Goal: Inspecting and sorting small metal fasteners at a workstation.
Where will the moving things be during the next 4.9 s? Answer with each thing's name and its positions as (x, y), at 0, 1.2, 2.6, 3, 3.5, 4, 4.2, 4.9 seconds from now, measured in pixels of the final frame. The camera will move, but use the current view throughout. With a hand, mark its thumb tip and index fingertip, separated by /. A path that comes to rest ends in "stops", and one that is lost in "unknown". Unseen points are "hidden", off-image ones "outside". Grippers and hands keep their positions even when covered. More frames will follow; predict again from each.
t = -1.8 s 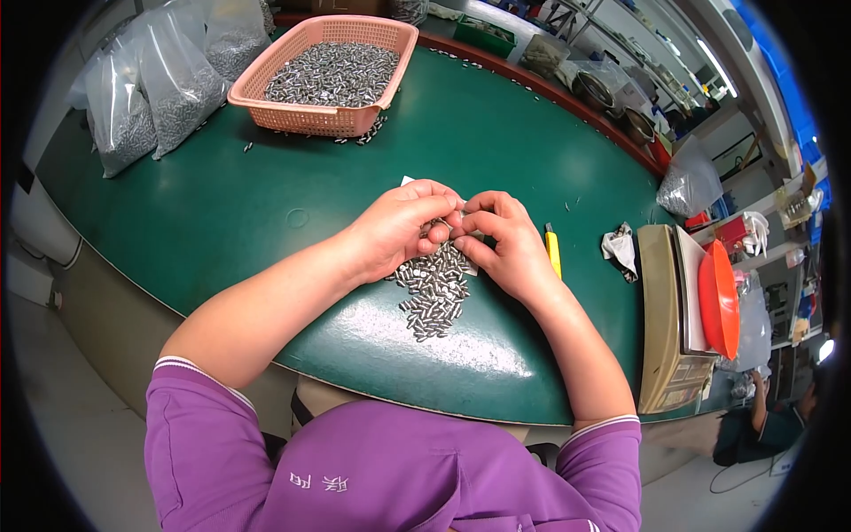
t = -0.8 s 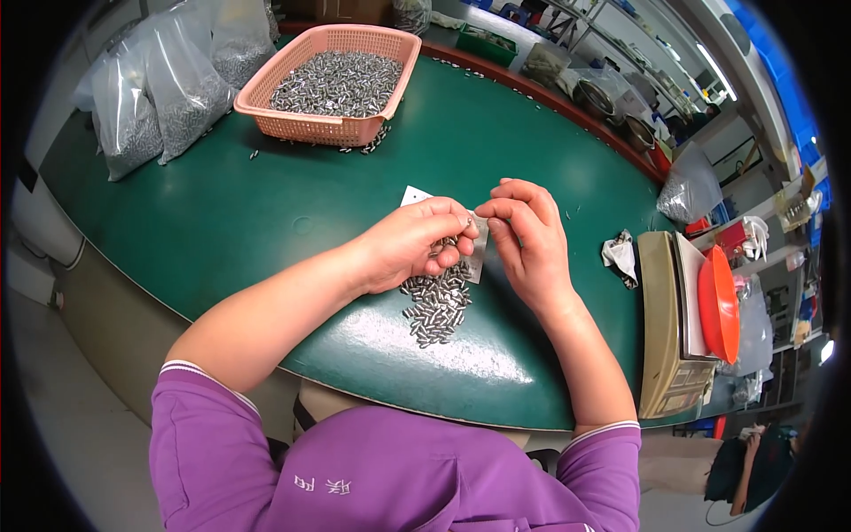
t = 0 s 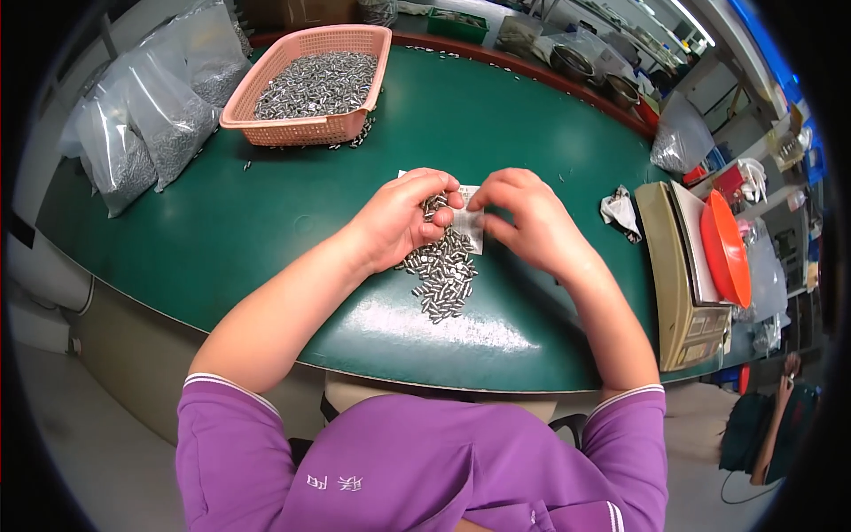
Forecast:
handful of small metal fasteners: (433, 205) (434, 238) (435, 232) (436, 217) (433, 218) (434, 220) (433, 221) (431, 235)
left hand: (444, 174)/(453, 185) (462, 218)/(463, 225) (460, 214)/(467, 218) (443, 188)/(462, 205) (440, 188)/(453, 205) (444, 191)/(454, 204) (444, 193)/(453, 205) (458, 218)/(460, 221)
right hand: (490, 221)/(483, 206) (490, 222)/(494, 211) (488, 220)/(489, 210) (488, 230)/(483, 221) (466, 246)/(469, 238) (467, 247)/(472, 237) (463, 248)/(471, 238) (480, 226)/(487, 214)

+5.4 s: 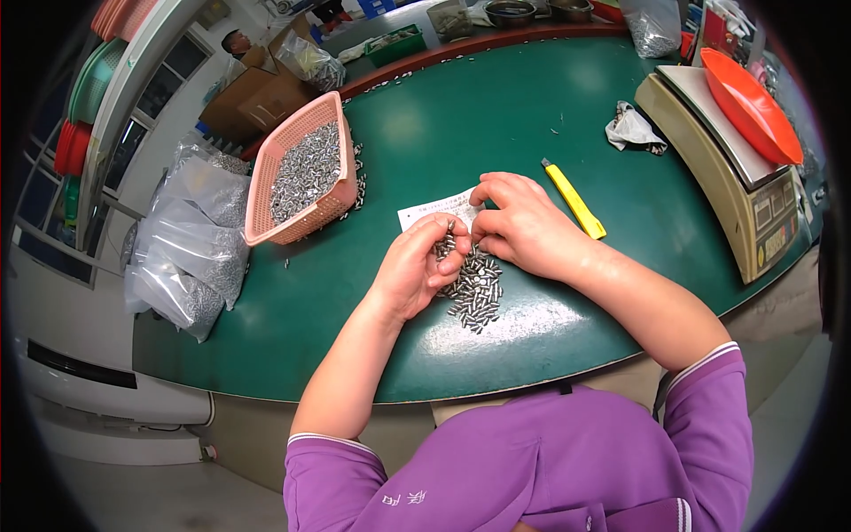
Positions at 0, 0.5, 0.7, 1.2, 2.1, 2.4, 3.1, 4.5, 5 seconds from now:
left hand: (444, 220)/(461, 231) (438, 212)/(455, 218) (443, 216)/(455, 220) (454, 221)/(463, 225) (451, 219)/(459, 222) (458, 224)/(465, 228) (438, 212)/(455, 220) (426, 205)/(452, 217) (439, 212)/(454, 218)
right hand: (489, 241)/(488, 234) (487, 244)/(485, 233) (483, 232)/(484, 223) (478, 227)/(474, 215) (479, 220)/(479, 211) (475, 224)/(466, 214) (484, 235)/(481, 227) (489, 245)/(485, 237) (486, 242)/(486, 235)

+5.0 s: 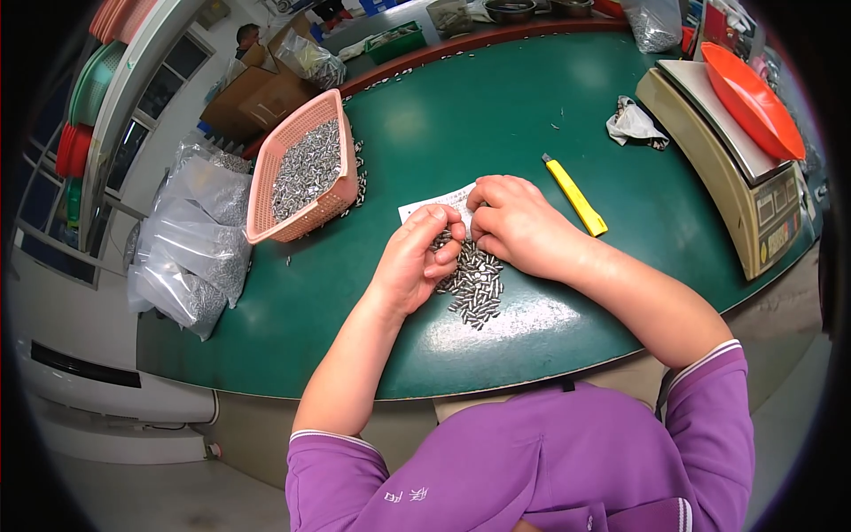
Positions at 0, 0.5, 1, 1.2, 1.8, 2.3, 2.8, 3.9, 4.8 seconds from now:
left hand: (438, 208)/(453, 214) (460, 223)/(465, 222) (430, 206)/(453, 221) (421, 199)/(449, 212) (420, 209)/(441, 219) (451, 230)/(459, 219) (452, 227)/(460, 227) (421, 210)/(435, 219) (432, 214)/(441, 217)
right hand: (486, 239)/(486, 231) (473, 223)/(470, 213) (487, 232)/(475, 221) (485, 241)/(475, 229) (473, 244)/(472, 232) (464, 228)/(462, 217) (466, 229)/(461, 220) (477, 259)/(475, 254) (488, 257)/(477, 249)

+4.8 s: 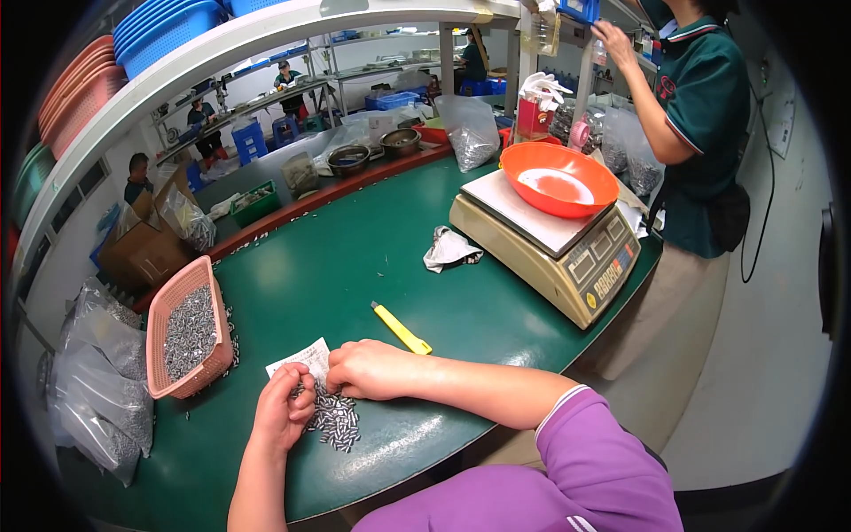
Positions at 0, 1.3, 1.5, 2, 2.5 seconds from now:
left hand: (294, 367)/(302, 368) (315, 379)/(318, 374) (311, 377)/(314, 373) (310, 380)/(310, 377) (305, 370)/(319, 374)
right hand: (347, 394)/(336, 389) (320, 376)/(315, 370) (319, 378)/(314, 370) (317, 379)/(313, 373) (329, 353)/(320, 349)

